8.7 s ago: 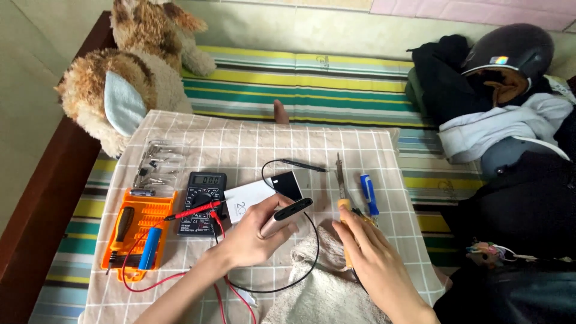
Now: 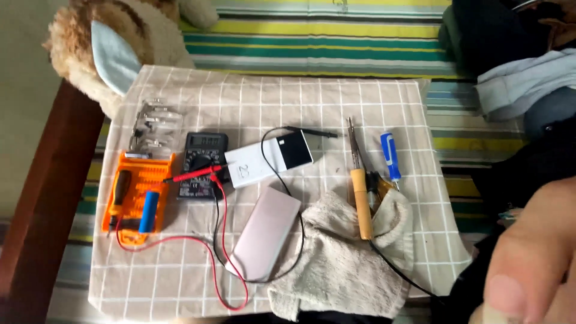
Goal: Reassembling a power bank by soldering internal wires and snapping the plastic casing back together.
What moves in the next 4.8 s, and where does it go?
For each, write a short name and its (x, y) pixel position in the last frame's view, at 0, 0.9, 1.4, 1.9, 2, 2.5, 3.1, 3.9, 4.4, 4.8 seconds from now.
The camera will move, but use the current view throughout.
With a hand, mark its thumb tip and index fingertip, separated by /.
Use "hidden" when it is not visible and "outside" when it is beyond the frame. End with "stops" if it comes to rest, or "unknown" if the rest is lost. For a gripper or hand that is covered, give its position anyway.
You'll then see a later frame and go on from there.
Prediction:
pink metal power bank: (264, 234) (264, 234) (279, 223) (262, 191) (281, 196) (288, 210) (282, 169) (253, 152) (273, 163) (273, 180)

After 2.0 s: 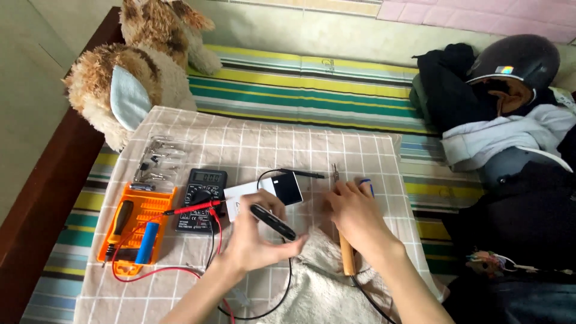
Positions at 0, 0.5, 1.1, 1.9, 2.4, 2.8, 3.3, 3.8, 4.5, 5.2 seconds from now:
pink metal power bank: (270, 225) (275, 238) (270, 201) (248, 186) (264, 196) (264, 210) (260, 207) (255, 205) (251, 202) (284, 210)
left hand: (303, 235)/(271, 201) (304, 251)/(275, 214) (288, 221)/(261, 194) (237, 179)/(230, 168) (270, 208)/(266, 186) (258, 191)/(251, 179) (245, 197)/(235, 196) (238, 196)/(225, 196) (232, 195)/(219, 193) (262, 252)/(271, 192)
right hand: (331, 211)/(325, 201) (315, 198)/(320, 204) (302, 207)/(308, 207) (293, 222)/(292, 209) (314, 195)/(313, 193) (308, 217)/(308, 211) (299, 213)/(299, 209) (301, 208)/(307, 210) (299, 213)/(302, 206) (299, 184)/(302, 188)

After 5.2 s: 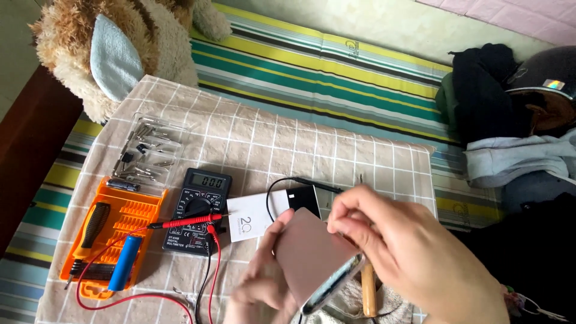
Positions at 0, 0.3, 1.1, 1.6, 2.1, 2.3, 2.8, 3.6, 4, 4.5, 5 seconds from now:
pink metal power bank: (313, 257) (294, 247) (297, 271) (294, 265) (296, 263) (296, 263) (293, 259) (285, 264) (289, 265) stops
left hand: (276, 302)/(290, 216) (312, 255)/(312, 231) (306, 283)/(311, 233) (300, 283)/(306, 231) (294, 288)/(305, 229) (300, 281)/(308, 228) (296, 280)/(306, 227) (303, 288)/(304, 231) (299, 289)/(304, 232) (295, 280)/(305, 232) (301, 291)/(306, 233)
right hand: (339, 224)/(339, 227) (323, 212)/(326, 216) (315, 239)/(315, 235) (313, 235)/(318, 235) (313, 230)/(322, 235) (312, 230)/(319, 234) (313, 226)/(321, 231) (331, 275)/(326, 268) (315, 270)/(316, 266) (309, 276)/(308, 249) (335, 259)/(332, 244)

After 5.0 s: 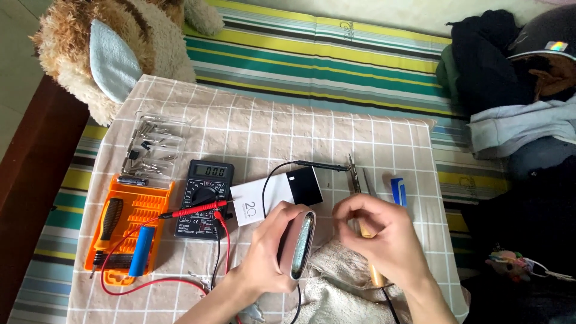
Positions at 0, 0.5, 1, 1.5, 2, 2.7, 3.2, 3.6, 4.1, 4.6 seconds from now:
pink metal power bank: (296, 244) (305, 255) (317, 263) (317, 262) (316, 262) (316, 259) (324, 277) (323, 277) (324, 276) (314, 270)
tiny metal screw: hidden (332, 225) (338, 238) (337, 235) (337, 232) (333, 235) hidden hidden hidden hidden
left hand: (306, 265)/(308, 213) (313, 263)/(314, 222) (316, 265)/(323, 228) (318, 266)/(321, 226) (321, 270)/(322, 227) (318, 268)/(319, 224) (332, 284)/(341, 252) (331, 284)/(340, 252) (327, 282)/(337, 244) (329, 279)/(327, 239)
right hand: (338, 236)/(334, 222) (336, 232)/(337, 197) (347, 245)/(336, 208) (346, 250)/(333, 234) (346, 232)/(340, 225) (338, 238)/(346, 229) (342, 184)/(340, 175) (354, 187)/(346, 177) (355, 191)/(336, 178) (338, 188)/(338, 190)

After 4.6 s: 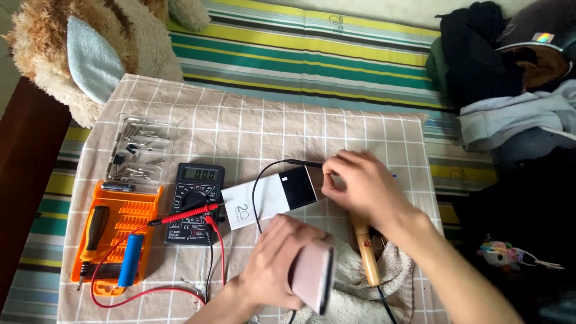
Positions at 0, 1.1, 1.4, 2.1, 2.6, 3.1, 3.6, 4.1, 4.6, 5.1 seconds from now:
pink metal power bank: (309, 273) (308, 264) (308, 264) (311, 260) (312, 259) (314, 259) (313, 259) stops
left hand: (325, 281)/(321, 240) (316, 276)/(312, 228) (315, 274)/(312, 226) (318, 269)/(313, 224) (316, 268)/(313, 222) (313, 266)/(314, 223) (316, 266)/(313, 223) (315, 263)/(314, 223) (313, 268)/(316, 226) (313, 271)/(316, 227)
right hand: (331, 187)/(331, 189) (336, 254)/(334, 232) (335, 247)/(333, 232) (337, 243)/(331, 228) (336, 236)/(334, 226) (333, 233)/(331, 224) (334, 237)/(338, 231) (336, 237)/(339, 229) stops

